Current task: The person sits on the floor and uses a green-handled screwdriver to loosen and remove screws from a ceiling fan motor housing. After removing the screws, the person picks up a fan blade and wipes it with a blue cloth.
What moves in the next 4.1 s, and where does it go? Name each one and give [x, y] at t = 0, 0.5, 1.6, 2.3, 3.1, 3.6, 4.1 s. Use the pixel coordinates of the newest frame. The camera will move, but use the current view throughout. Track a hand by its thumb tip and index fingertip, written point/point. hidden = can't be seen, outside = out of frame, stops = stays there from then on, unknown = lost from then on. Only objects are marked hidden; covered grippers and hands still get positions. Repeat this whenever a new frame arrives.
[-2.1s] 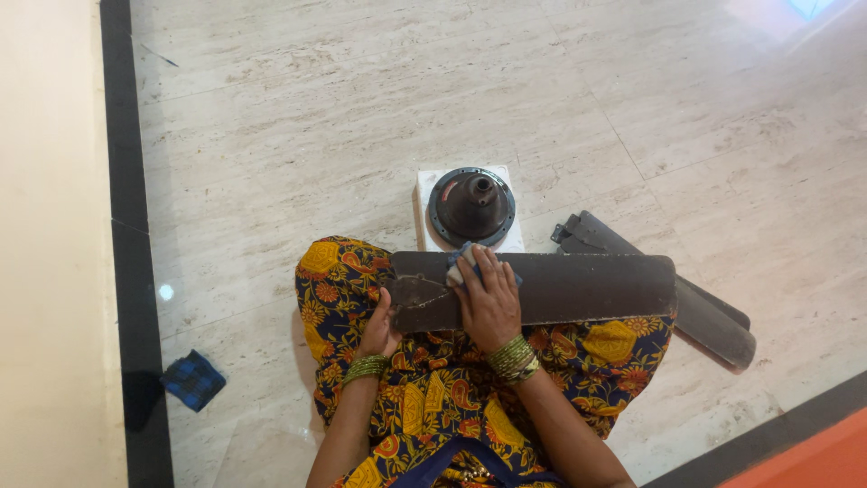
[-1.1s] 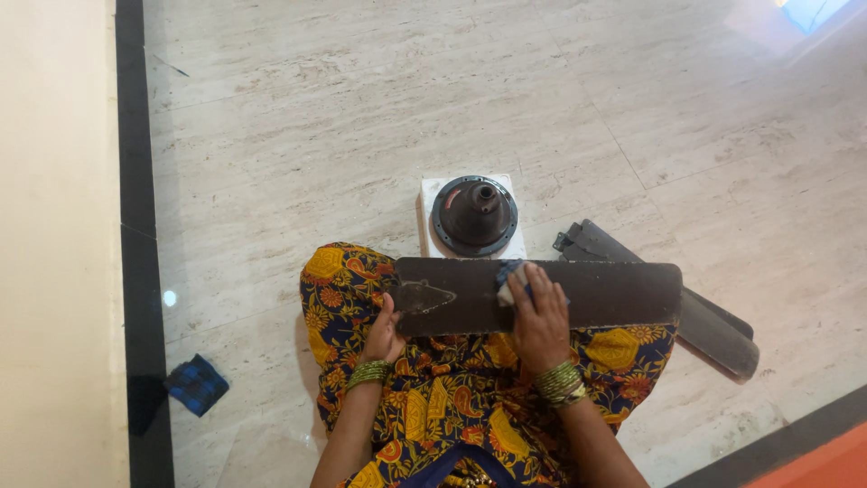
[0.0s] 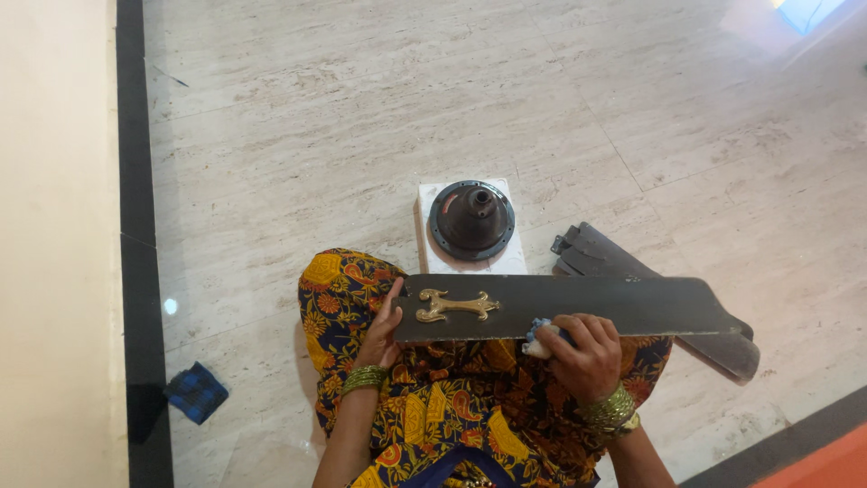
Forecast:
dark brown fan blade with gold ornament: [555, 306] [536, 309] stops
blue and white wiping cloth: [542, 339] [530, 351] [429, 308] [515, 298] [471, 284] [446, 305] [514, 297]
right hand: [553, 337]/[543, 329] [529, 357]/[521, 332] [438, 326]/[419, 304] [527, 314]/[518, 285] [463, 296]/[456, 269] [435, 336]/[416, 310] [511, 319]/[502, 287]

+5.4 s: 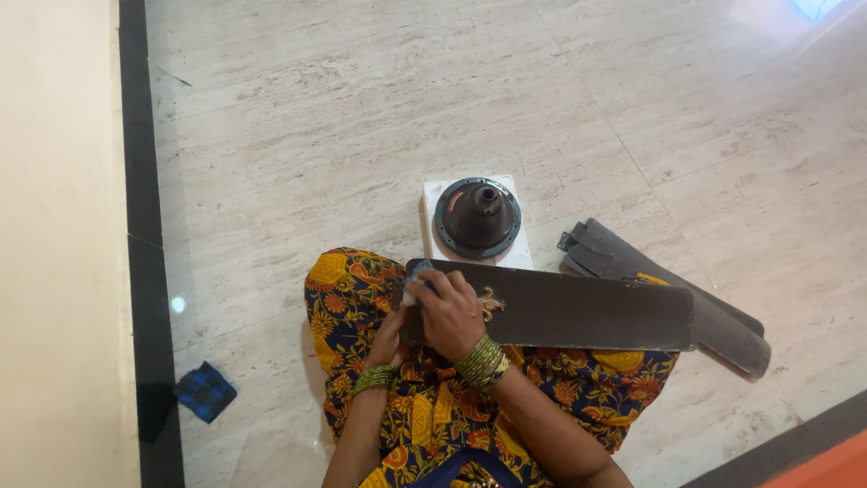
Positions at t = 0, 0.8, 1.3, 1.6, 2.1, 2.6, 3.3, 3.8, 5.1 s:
blue and white wiping cloth: [420, 282] [415, 294] [428, 298] [446, 316] [491, 320] [517, 308] [473, 305] [597, 289] [482, 284]
right hand: [428, 307]/[413, 285] [422, 308]/[409, 292] [436, 312]/[421, 293] [460, 333]/[443, 313] [504, 339]/[493, 314] [522, 326]/[517, 298] [483, 317]/[469, 295] [581, 298]/[601, 274] [490, 310]/[480, 281]

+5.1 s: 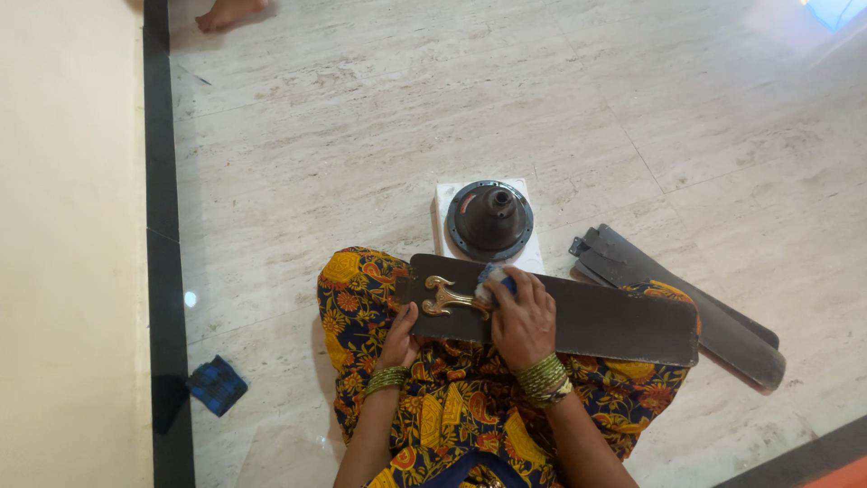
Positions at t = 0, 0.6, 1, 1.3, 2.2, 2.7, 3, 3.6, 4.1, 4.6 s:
dark brown fan blade with gold ornament: [550, 313] [541, 308] [497, 274] [500, 287] [531, 280] [537, 281] [539, 284] stops
blue and white wiping cloth: [494, 283] [468, 271] [535, 259] [582, 266] [572, 259] [568, 268] [523, 287] [605, 287] [575, 260] [489, 249]
left hand: [410, 302]/[427, 296] [400, 305]/[418, 293] [352, 317]/[371, 303] [357, 313]/[379, 297] [382, 287]/[408, 276] [391, 276]/[411, 273] [394, 279]/[412, 274] stops
right hand: [501, 310]/[493, 280] [476, 292]/[465, 264] [539, 282]/[534, 252] [581, 289]/[582, 258] [569, 280]/[574, 252] [562, 288]/[568, 261] [525, 306]/[521, 283] [596, 304]/[600, 282] [568, 273]/[577, 251] [487, 267]/[485, 241]

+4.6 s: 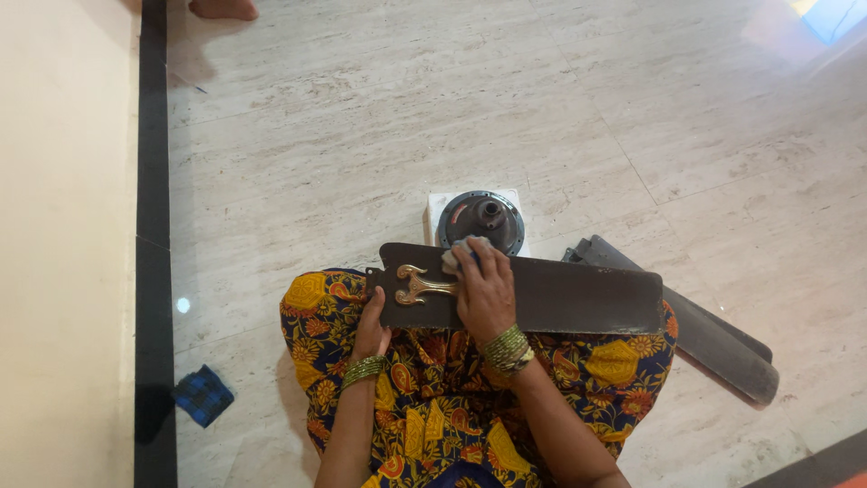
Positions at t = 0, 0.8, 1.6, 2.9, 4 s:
blue and white wiping cloth: [463, 255] [457, 291] [530, 275] [520, 261] [477, 265]
right hand: [462, 273]/[459, 246] [463, 316]/[445, 294] [522, 293]/[523, 269] [523, 276]/[517, 248] [470, 282]/[465, 256]

